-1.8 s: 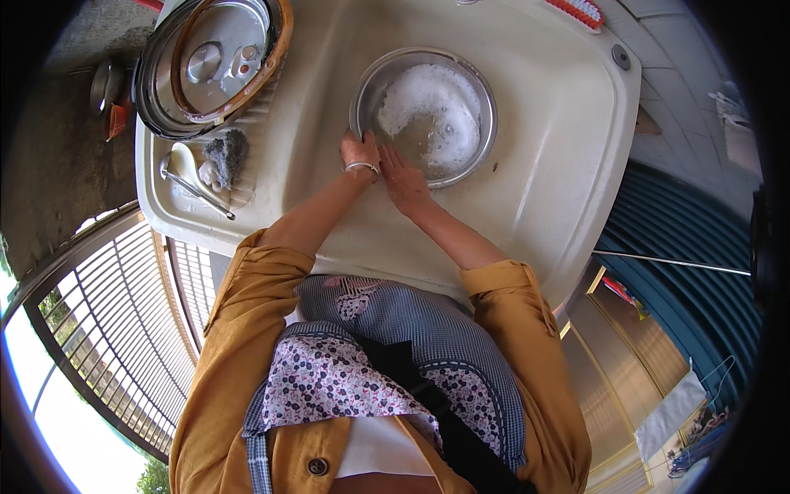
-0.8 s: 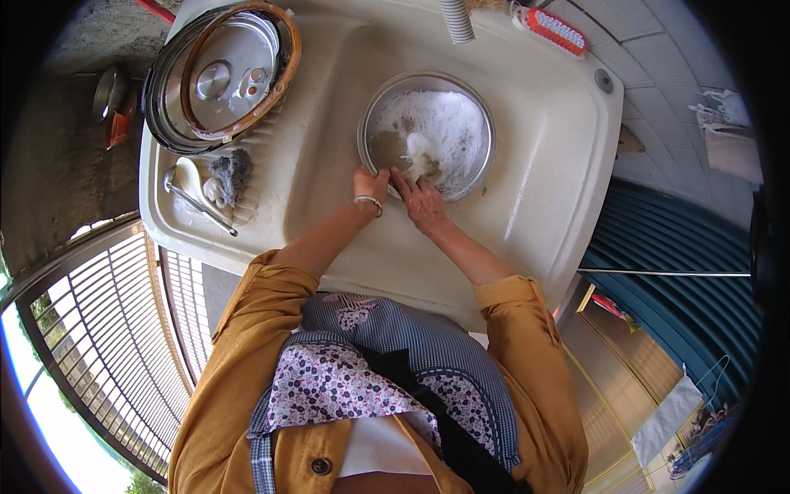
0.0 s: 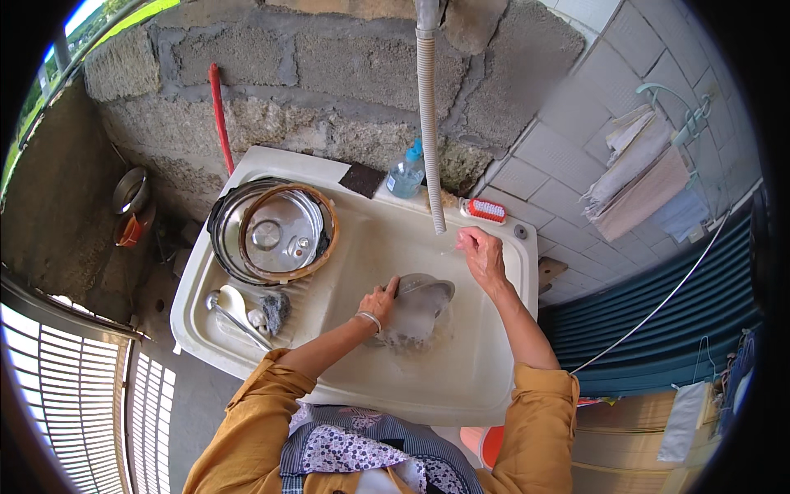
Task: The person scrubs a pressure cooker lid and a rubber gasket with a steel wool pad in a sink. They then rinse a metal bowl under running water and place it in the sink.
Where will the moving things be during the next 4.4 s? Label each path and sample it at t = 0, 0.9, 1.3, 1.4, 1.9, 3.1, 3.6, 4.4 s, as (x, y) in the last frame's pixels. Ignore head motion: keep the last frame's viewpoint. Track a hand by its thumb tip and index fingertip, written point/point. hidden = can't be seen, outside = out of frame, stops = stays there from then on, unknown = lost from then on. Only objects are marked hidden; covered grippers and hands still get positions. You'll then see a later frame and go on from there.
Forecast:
stainless steel bowl: (417, 306) (413, 287) (414, 260) (420, 250) (426, 256) (411, 292) (426, 291) (399, 262)
left hand: (386, 303)/(394, 277) (379, 288)/(404, 265) (390, 268)/(414, 249) (396, 262)/(421, 243) (431, 276)/(438, 256) (376, 259)/(383, 272) (372, 265)/(385, 272) (366, 292)/(369, 288)
right hand: (461, 236)/(459, 233) outside (441, 247)/(441, 236) (437, 272)/(442, 262) (446, 253)/(432, 247) (437, 257)/(439, 245) (479, 284)/(462, 281) (406, 312)/(401, 302)

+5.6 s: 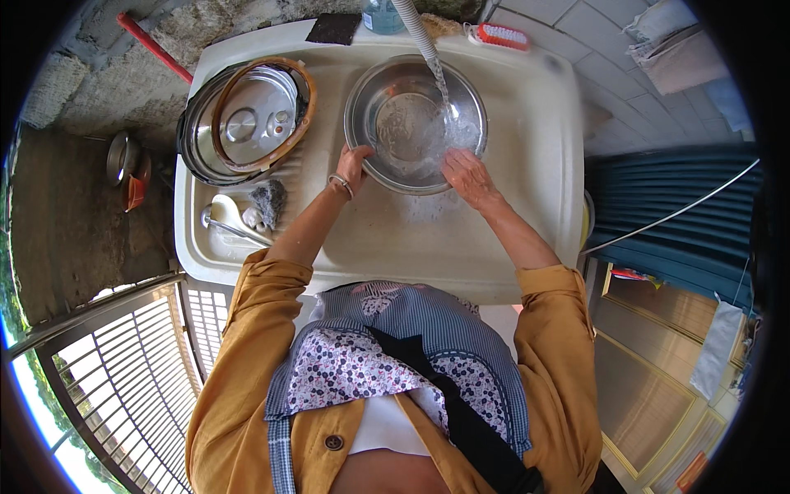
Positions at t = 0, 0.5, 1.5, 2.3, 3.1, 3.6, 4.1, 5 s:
stainless steel bowl: (416, 125) (423, 122) (451, 166) (436, 141) (429, 121) (441, 133) (451, 143) (460, 157)
left hand: (376, 156)/(374, 147) (396, 163)/(392, 147) (402, 201)/(401, 195) (396, 161)/(391, 162) (393, 150)/(398, 149) (404, 173)/(402, 169) (404, 181)/(405, 172) (421, 132)/(421, 143)
right hand: (445, 173)/(441, 164) (421, 190)/(422, 179) (435, 158)/(445, 130) (490, 165)/(497, 122) (479, 148)/(484, 136) (384, 140)/(389, 108) (396, 131)/(410, 103) (444, 211)/(444, 199)

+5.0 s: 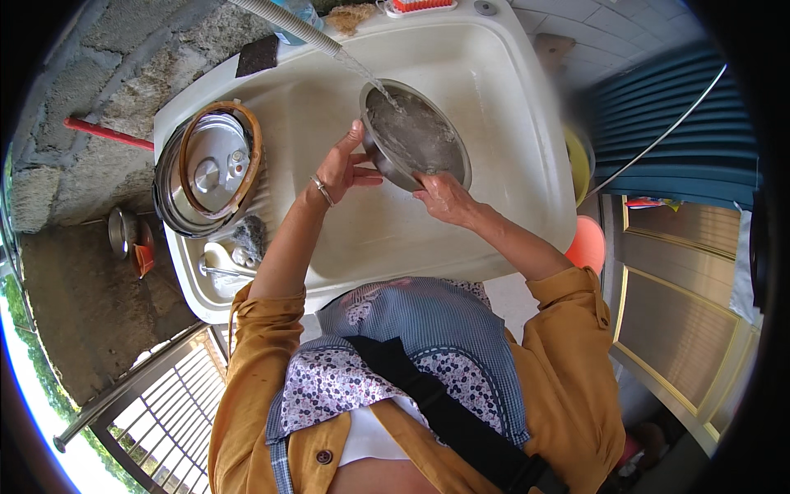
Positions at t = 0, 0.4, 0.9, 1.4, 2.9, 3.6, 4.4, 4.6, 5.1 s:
stainless steel bowl: (413, 137) (457, 120) (393, 139) (379, 102) (476, 202) (477, 201) (476, 191) stops
white corrugated faucet hose: (288, 22) (288, 22) (288, 22) (288, 22) (288, 22) (319, 67) (300, 68) (301, 69) (307, 64)
left hand: (362, 127)/(371, 136) (332, 128)/(340, 134) (327, 140)/(356, 146) (337, 145)/(351, 145) (399, 195)/(429, 238) (322, 50)/(290, 46) (292, 29)/(288, 30) (292, 28)/(290, 27) (295, 23)/(292, 20)
right hand: (416, 196)/(413, 184) (469, 154)/(465, 143) (426, 189)/(420, 190) (427, 139)/(424, 131) (513, 166)/(535, 154) (513, 174)/(532, 162) (513, 165)/(533, 156) stops

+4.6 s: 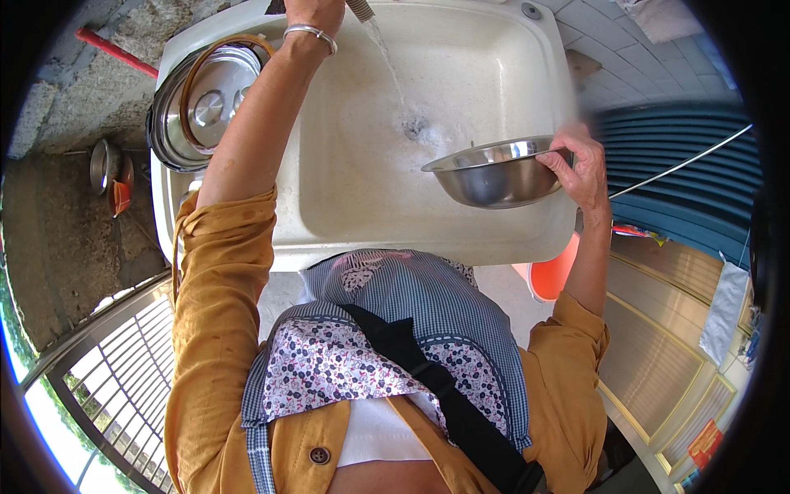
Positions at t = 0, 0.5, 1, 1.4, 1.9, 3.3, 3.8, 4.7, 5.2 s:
stainless steel bowl: (496, 173) (499, 173) (499, 171) (497, 171) (530, 168) (544, 141) (517, 169) (580, 145) (564, 122)
white corrugated faucet hose: (359, 7) (366, 5) (367, 8) (364, 8) (410, 15) outside outside (351, 15) (317, 15)
left hand: outside outside outside outside outside outside outside outside outside/(312, 1)
right hand: (538, 156)/(558, 153) (540, 158)/(560, 155) (539, 156)/(560, 155) (538, 157)/(560, 154) (597, 155)/(609, 154) (628, 127)/(626, 132) (601, 167)/(606, 164) (681, 163)/(664, 139) (665, 141)/(649, 120)

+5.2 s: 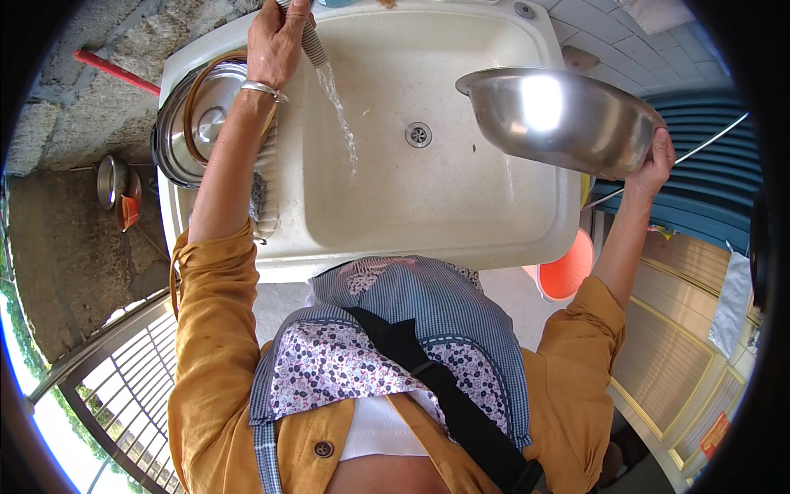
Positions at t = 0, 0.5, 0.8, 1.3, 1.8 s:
stainless steel bowl: (562, 121) (553, 135) (554, 135) (545, 134) (546, 156)
white corrugated faucet hose: (306, 35) (377, 14) (321, 30) (308, 14) (423, 10)
left hand: outside/(302, 17) outside outside/(312, 8) outside outside
right hand: (664, 134)/(647, 114) (656, 138)/(638, 122) (656, 138)/(638, 123) (654, 137)/(637, 120) (650, 150)/(631, 139)

